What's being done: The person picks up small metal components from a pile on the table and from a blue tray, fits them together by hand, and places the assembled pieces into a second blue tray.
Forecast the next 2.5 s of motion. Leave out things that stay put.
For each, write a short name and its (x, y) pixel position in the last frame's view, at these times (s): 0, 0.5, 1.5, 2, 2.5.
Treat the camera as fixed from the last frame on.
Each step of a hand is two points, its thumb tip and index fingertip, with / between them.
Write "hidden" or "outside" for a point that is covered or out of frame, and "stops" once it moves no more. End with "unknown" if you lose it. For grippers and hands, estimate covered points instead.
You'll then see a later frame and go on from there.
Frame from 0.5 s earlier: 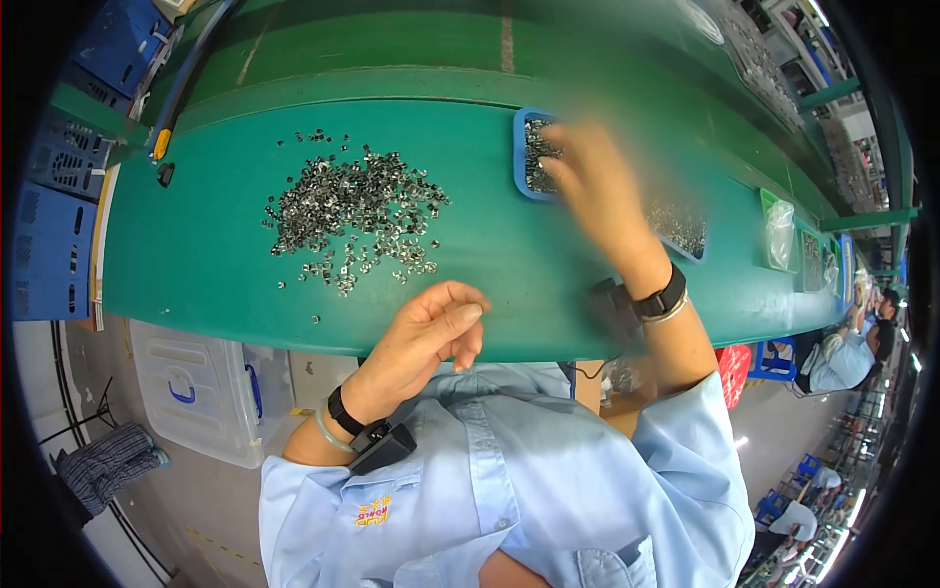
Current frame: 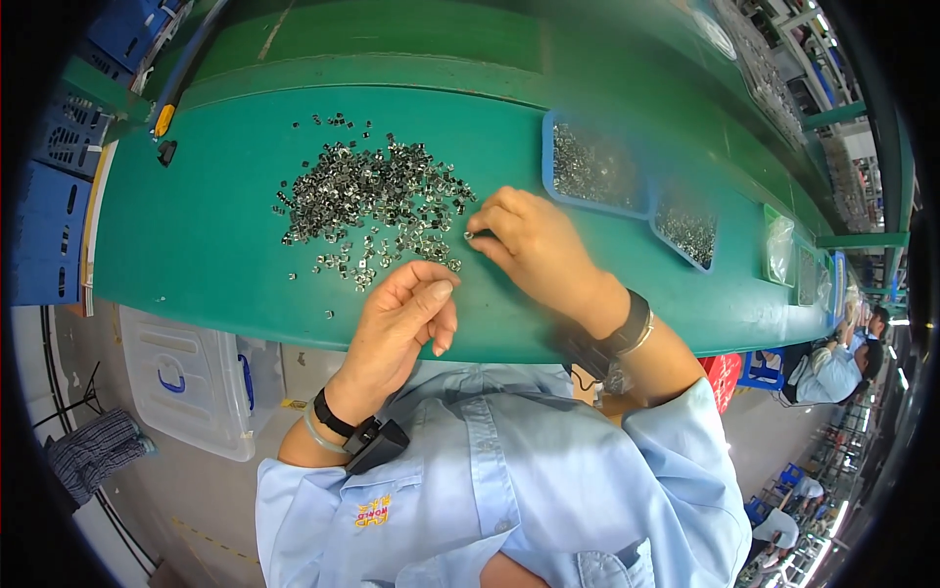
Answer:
small metal component: (468, 235) (470, 215) (509, 263) (514, 270) (523, 277)
left hand: (443, 285)/(456, 286) (451, 285)/(464, 283) (491, 254)/(503, 270) (503, 264)/(518, 279) (510, 270)/(523, 276)
right hand: (477, 245)/(476, 229) (480, 220)/(476, 205) (514, 272)/(517, 228) (520, 284)/(529, 268) (527, 287)/(536, 270)

